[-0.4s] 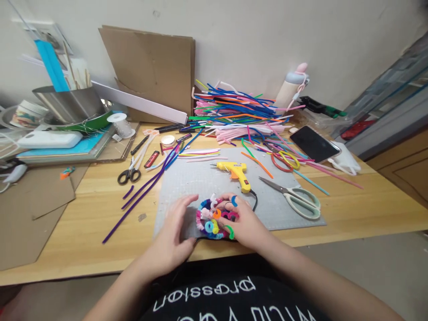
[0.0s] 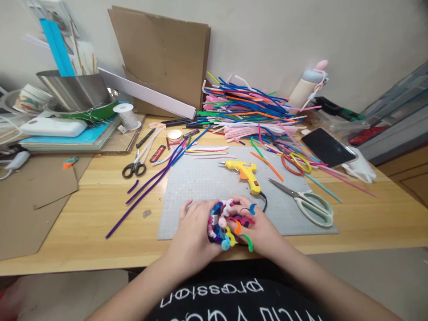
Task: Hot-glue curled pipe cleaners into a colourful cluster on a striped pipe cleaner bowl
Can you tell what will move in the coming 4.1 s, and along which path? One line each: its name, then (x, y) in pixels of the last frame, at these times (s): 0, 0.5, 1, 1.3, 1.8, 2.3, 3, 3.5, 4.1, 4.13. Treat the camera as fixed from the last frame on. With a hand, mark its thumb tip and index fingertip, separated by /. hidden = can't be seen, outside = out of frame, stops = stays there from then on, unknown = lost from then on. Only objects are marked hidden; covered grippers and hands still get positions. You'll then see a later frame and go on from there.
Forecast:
striped pipe cleaner bowl with colourful curls: (226, 225) (225, 223) (226, 223) (227, 224) (225, 226) (230, 221) (230, 184) (227, 190) stops
left hand: (228, 241)/(223, 205) (226, 240)/(221, 204) (225, 241)/(222, 205) (226, 240)/(222, 206) (222, 240)/(221, 205) (225, 234)/(229, 202) (222, 190)/(232, 168) (215, 197)/(226, 175) stops
right hand: (226, 220)/(224, 213) (225, 218)/(224, 207) (223, 217)/(223, 212) (224, 220)/(224, 213) (226, 221)/(225, 221) (239, 223)/(231, 216) (237, 188)/(232, 182) (237, 197)/(228, 189) stops

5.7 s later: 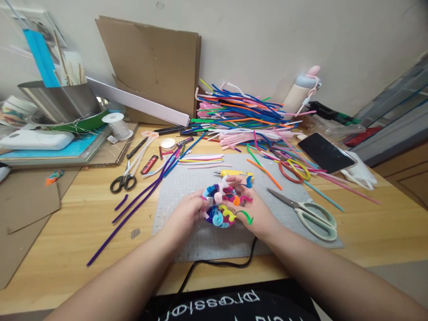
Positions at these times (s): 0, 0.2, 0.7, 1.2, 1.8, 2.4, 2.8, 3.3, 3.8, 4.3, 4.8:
striped pipe cleaner bowl with colourful curls: (221, 205) (221, 205) (222, 205) (223, 205) (223, 204) (214, 198) (213, 197) (209, 198) (210, 206) (224, 190) (222, 191)
right hand: (220, 201)/(227, 182) (223, 201)/(232, 182) (223, 207)/(229, 184) (224, 206)/(230, 184) (224, 206)/(229, 184) (232, 205)/(230, 177) (219, 220)/(220, 176) (217, 226)/(220, 179) (226, 190)/(211, 193) (239, 181)/(220, 181) (239, 188)/(230, 179)

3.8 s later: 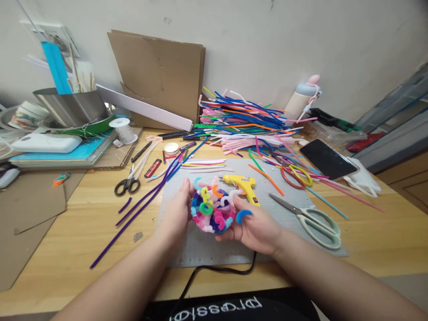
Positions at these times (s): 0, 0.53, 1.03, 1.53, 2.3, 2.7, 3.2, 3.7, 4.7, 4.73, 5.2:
striped pipe cleaner bowl with colourful curls: (213, 210) (227, 194) (225, 196) (228, 199) (225, 204) stops
left hand: (193, 178)/(208, 187) (222, 211)/(214, 189) (219, 212)/(223, 200) (224, 219)/(220, 201) (222, 206)/(218, 192) (220, 204)/(216, 192) (221, 204)/(217, 192) (221, 205)/(217, 192) (219, 207)/(219, 192) (219, 207)/(219, 193) (219, 205)/(217, 189)
right hand: (229, 195)/(214, 198) (242, 186)/(223, 186) (242, 193)/(233, 184) (233, 201)/(230, 181) unknown

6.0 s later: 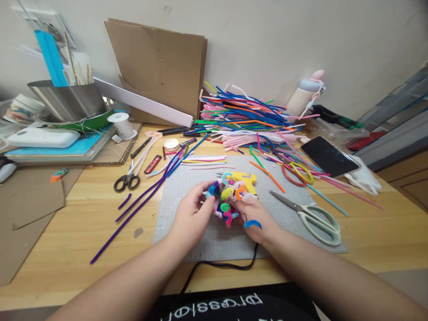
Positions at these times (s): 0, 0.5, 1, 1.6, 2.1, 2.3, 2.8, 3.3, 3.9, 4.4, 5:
left hand: (214, 197)/(217, 184) (217, 205)/(220, 186) (215, 205)/(217, 194) (215, 206)/(220, 198) (217, 206)/(220, 202) (216, 207)/(219, 202) (217, 210)/(223, 196) (213, 206)/(219, 197) (217, 205)/(219, 196) (221, 209)/(220, 198) (220, 205)/(219, 191)
right hand: (226, 196)/(220, 195) (223, 198)/(221, 191) (222, 207)/(225, 193) (222, 209)/(224, 197) (221, 210)/(223, 200) (223, 209)/(221, 198) (225, 207)/(222, 195) (219, 204)/(220, 199) (225, 203)/(222, 189) (221, 207)/(218, 193) (224, 202)/(222, 188)

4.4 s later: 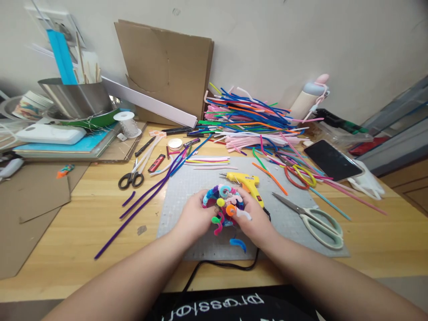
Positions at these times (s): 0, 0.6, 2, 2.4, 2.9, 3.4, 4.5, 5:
striped pipe cleaner bowl with colourful curls: (224, 205) (225, 202) (232, 180) (249, 142) (292, 113) (253, 103) (237, 107) (249, 91)
left hand: (225, 208)/(224, 198) (224, 205)/(223, 191) (225, 203)/(221, 141) (248, 171)/(258, 106) (309, 153)/(302, 64) (247, 144)/(259, 33) (249, 110)/(238, 82) (250, 39)/(249, 81)
right hand: (225, 206)/(222, 193) (228, 202)/(226, 188) (243, 213)/(210, 151) (266, 184)/(222, 91) unknown

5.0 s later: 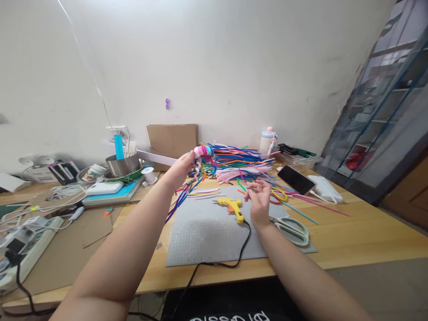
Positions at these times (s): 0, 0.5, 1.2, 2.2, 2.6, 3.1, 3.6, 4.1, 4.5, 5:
striped pipe cleaner bowl with colourful curls: (203, 159) (210, 172) (217, 187) (216, 191) (213, 188) (210, 191) (208, 193) (209, 193) (211, 193) (212, 192)
right hand: (250, 190)/(257, 184) (245, 192)/(250, 185) (225, 182)/(217, 182) (225, 182)/(213, 184) (223, 182)/(211, 182) (218, 193)/(214, 191) (214, 196)/(210, 189) (210, 203)/(215, 184) (213, 200)/(218, 183) (214, 200)/(218, 183)

